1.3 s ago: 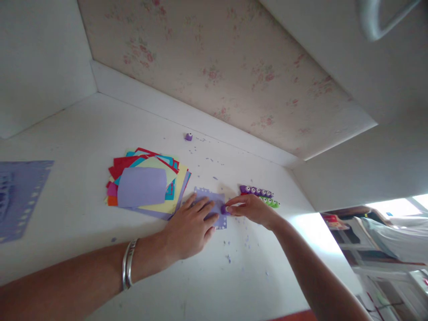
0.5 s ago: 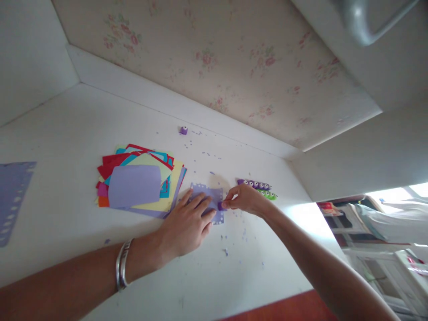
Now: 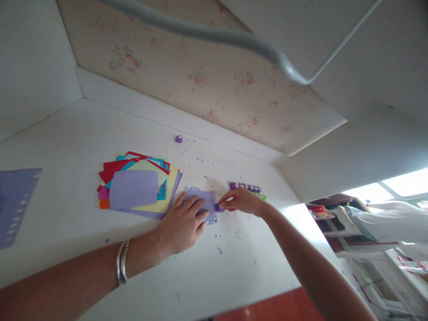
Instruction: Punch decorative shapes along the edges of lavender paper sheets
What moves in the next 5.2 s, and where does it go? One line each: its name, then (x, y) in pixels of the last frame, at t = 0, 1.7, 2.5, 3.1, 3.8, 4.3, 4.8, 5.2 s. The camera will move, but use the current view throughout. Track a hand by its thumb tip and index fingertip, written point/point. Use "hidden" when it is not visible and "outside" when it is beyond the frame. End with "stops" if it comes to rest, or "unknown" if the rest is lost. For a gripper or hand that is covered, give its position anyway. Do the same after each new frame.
purple craft punch: (219, 207) (265, 191) stops
purple craft punch: (179, 139) (179, 139) (181, 139) (209, 172) (222, 202) (227, 202) stops
small lavender sheet with punched edges: (201, 204) (201, 204) (201, 204) (201, 204) (202, 204) (203, 202) (203, 192) (204, 192)
left hand: (207, 223)/(210, 214) (208, 222)/(211, 213) (207, 220)/(208, 208) (205, 218)/(207, 212) (206, 216)/(209, 213) (200, 213)/(210, 207) (203, 207)/(209, 195) (190, 207)/(207, 192)

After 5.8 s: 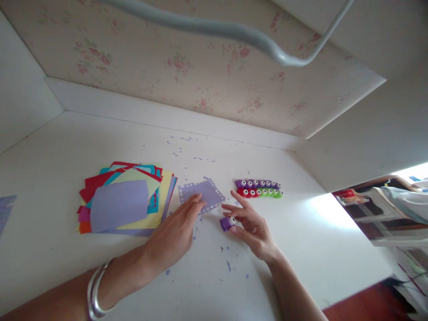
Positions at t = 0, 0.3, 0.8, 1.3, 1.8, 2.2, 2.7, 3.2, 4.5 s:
purple craft punch: (227, 223) (221, 226) (234, 225) (236, 229) (235, 215) (228, 210) stops
small lavender sheet with punched edges: (201, 196) (203, 202) (212, 212) (211, 222) (209, 202) (206, 192) (206, 193) (206, 193) (204, 190)
left hand: (181, 223)/(206, 204) (185, 224)/(209, 209) (193, 203)/(196, 191) (203, 212)/(199, 194) (200, 204)/(196, 209) (198, 198)/(194, 201) (197, 199)/(194, 202) (197, 198)/(194, 202) (196, 195)/(194, 196)
right hand: (232, 230)/(228, 218) (227, 230)/(223, 220) (238, 228)/(234, 221) (242, 234)/(237, 225) (239, 219)/(237, 210) (229, 214)/(229, 206) (225, 217)/(226, 209) (224, 219)/(224, 210) (226, 216)/(227, 208)

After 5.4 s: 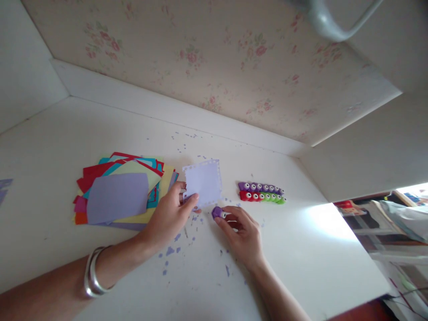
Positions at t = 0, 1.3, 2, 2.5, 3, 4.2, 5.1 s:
left hand: (201, 194)/(195, 190) (202, 200)/(199, 189) (202, 200)/(198, 192) (200, 200)/(198, 191) (200, 200)/(198, 192) (201, 205)/(195, 206) (203, 203)/(201, 199)

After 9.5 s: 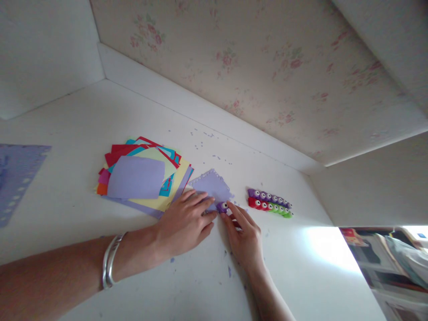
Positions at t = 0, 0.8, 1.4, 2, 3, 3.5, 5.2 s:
purple craft punch: (222, 207) (222, 205) (222, 208) (257, 214) (294, 206) (299, 209) (299, 209)
left hand: (214, 221)/(218, 215) (213, 222)/(218, 216) (213, 222)/(219, 215) (212, 223)/(214, 219) (212, 220)/(219, 205) (209, 214)/(217, 204) unknown
right hand: (226, 216)/(225, 203) (225, 212)/(217, 209) (225, 214)/(222, 204) (260, 221)/(259, 210) (297, 209)/(289, 200) (308, 208)/(299, 197) (250, 244)/(238, 236)

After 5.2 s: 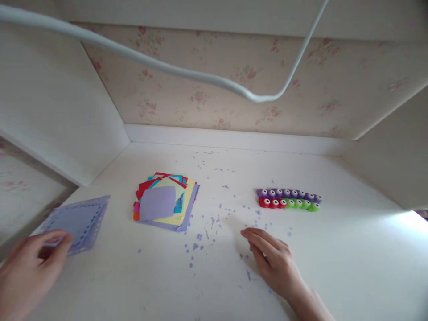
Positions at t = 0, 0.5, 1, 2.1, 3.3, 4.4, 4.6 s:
plain lavender paper sheet: (158, 202) (161, 202) (149, 187) (164, 209) (158, 202) (151, 201) (151, 201)
bunch of red craft punches: (272, 203) (272, 203) (272, 203) (272, 203) (272, 203) (265, 206) (255, 205)
right hand: (256, 243)/(240, 235) (258, 238)/(243, 231) (255, 236)/(241, 230) (252, 232)/(240, 228) (263, 208)/(279, 200) (253, 205)/(266, 193) (245, 204)/(254, 195)

